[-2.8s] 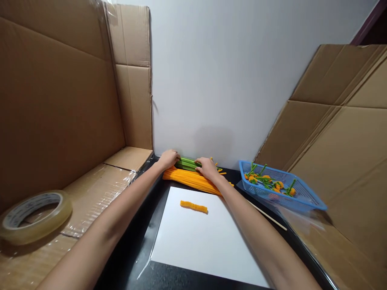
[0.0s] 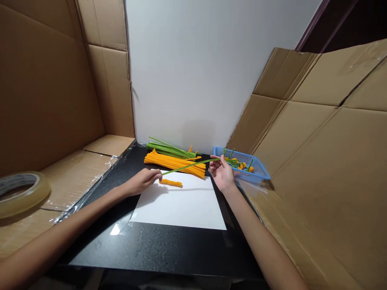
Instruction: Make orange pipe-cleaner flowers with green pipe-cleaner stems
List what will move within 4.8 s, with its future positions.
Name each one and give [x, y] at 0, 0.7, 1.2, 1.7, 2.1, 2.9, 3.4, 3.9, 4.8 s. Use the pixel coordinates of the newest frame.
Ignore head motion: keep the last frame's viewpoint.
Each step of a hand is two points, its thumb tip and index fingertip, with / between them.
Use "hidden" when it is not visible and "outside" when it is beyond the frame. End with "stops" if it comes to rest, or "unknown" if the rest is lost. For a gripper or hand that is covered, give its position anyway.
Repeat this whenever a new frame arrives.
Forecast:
green pipe cleaner: [189, 165] [231, 172] [191, 176] [192, 175] [191, 173] [190, 173] [190, 178] [189, 177] [189, 182]
left hand: [162, 175]/[161, 182] [169, 182]/[171, 180] [167, 178]/[167, 176] [167, 178]/[168, 176] [168, 179]/[169, 178] [170, 180]/[169, 177] [171, 184]/[171, 180] [170, 183]/[169, 180] [173, 188]/[176, 185]
right hand: [219, 152]/[213, 157] [228, 151]/[225, 151] [197, 175]/[195, 179] [196, 175]/[194, 179] [195, 175]/[194, 179] [194, 173]/[193, 178] [192, 178]/[191, 181] [191, 178]/[189, 181] [186, 183]/[184, 185]

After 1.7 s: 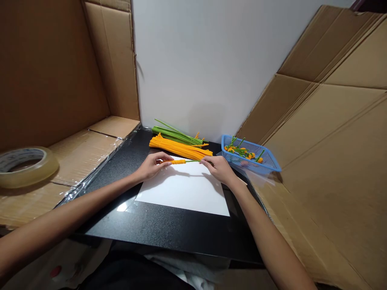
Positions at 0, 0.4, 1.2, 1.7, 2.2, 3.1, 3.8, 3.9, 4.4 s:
coiled orange pipe cleaner: [175, 162] [175, 162] [175, 163] [174, 165] [174, 165] [177, 171] [178, 171] [179, 171] [179, 168]
green pipe cleaner: [197, 161] [197, 160] [195, 160] [195, 164] [194, 163] [194, 168] [191, 172] [191, 173] [194, 168]
left hand: [172, 163]/[173, 161] [173, 164]/[174, 162] [175, 165]/[174, 162] [176, 168]/[175, 165] [174, 168]/[174, 165] [178, 173]/[181, 170] [177, 172]/[181, 171] [177, 173]/[181, 172] [172, 171]/[178, 168]
right hand: [202, 161]/[200, 166] [201, 161]/[199, 165] [200, 159]/[198, 165] [198, 164]/[196, 167] [197, 164]/[194, 167] [191, 168]/[189, 171] [186, 172]/[185, 175] [184, 173]/[183, 176] [190, 169]/[189, 171]

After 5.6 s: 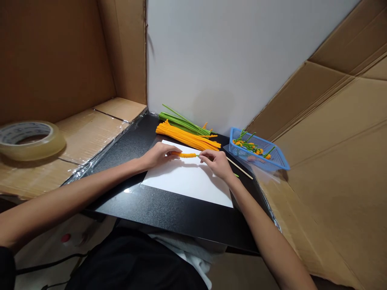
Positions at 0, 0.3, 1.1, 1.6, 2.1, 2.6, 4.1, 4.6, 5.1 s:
green pipe cleaner: [201, 156] [200, 157] [201, 156] [201, 157] [199, 160] [205, 153] [188, 156] [201, 171] [197, 178]
left hand: [177, 156]/[181, 154] [178, 156]/[181, 154] [181, 157]/[181, 154] [180, 156]/[181, 153] [181, 158]/[182, 153] [180, 151]/[177, 154] [182, 151]/[180, 154] [180, 145]/[178, 146] [181, 144]/[181, 146]
right hand: [200, 156]/[199, 158] [198, 158]/[196, 159] [197, 158]/[195, 160] [198, 158]/[197, 159] [196, 160]/[196, 164] [199, 156]/[199, 153] [189, 160]/[188, 158] [189, 160]/[189, 159] [184, 167]/[183, 158]

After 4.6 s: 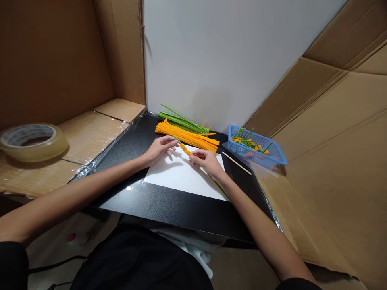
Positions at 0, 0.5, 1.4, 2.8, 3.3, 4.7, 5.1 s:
coiled orange pipe cleaner: [186, 150] [181, 152] [168, 146] [176, 163] [174, 163] [177, 161] [179, 155]
green pipe cleaner: [200, 168] [196, 174] [183, 151] [189, 167] [188, 166] [186, 173] [187, 167]
left hand: [179, 143]/[178, 144] [180, 142]/[180, 144] [171, 132]/[172, 138] [186, 149]/[186, 156] [185, 149]/[187, 158] [187, 158]/[184, 158] [184, 157]/[180, 150]
right hand: [188, 158]/[188, 157] [183, 164]/[182, 156] [207, 145]/[209, 146] [200, 150]/[192, 143] [199, 151]/[192, 149] [189, 157]/[185, 159] [194, 153]/[190, 156]

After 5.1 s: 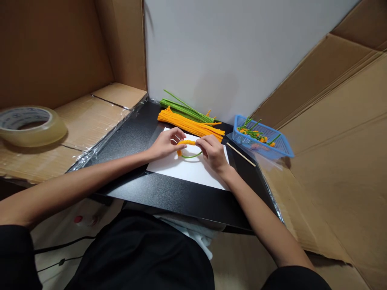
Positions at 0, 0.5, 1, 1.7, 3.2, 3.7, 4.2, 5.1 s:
left hand: [188, 147]/[184, 139] [189, 144]/[186, 139] [186, 141]/[184, 136] [187, 143]/[185, 139] [189, 144]/[188, 137] [190, 147]/[190, 136] [191, 144]/[188, 145] [181, 137]/[178, 138]

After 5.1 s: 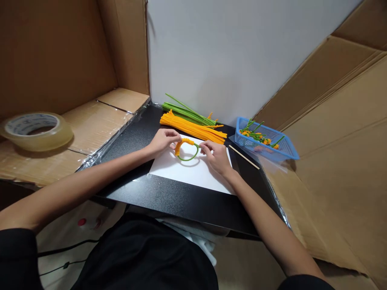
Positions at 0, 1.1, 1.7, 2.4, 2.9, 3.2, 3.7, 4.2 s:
coiled orange pipe cleaner: [181, 143] [195, 142] [188, 147] [187, 145] [188, 149] [186, 147] [188, 145] [185, 144]
green pipe cleaner: [190, 159] [189, 136] [184, 145] [190, 145] [191, 148] [187, 145] [185, 144] [175, 153]
left hand: [183, 140]/[180, 141] [167, 128]/[165, 129] [178, 136]/[177, 132] [180, 143]/[183, 143] [176, 143]/[178, 148] [172, 142]/[172, 147] [181, 144]/[182, 141] [190, 148]/[189, 145]
right hand: [201, 144]/[198, 149] [209, 144]/[208, 147] [203, 149]/[202, 152] [195, 150]/[192, 151] [198, 150]/[194, 152] [201, 151]/[197, 153] [202, 149]/[199, 151] [194, 148]/[192, 147]

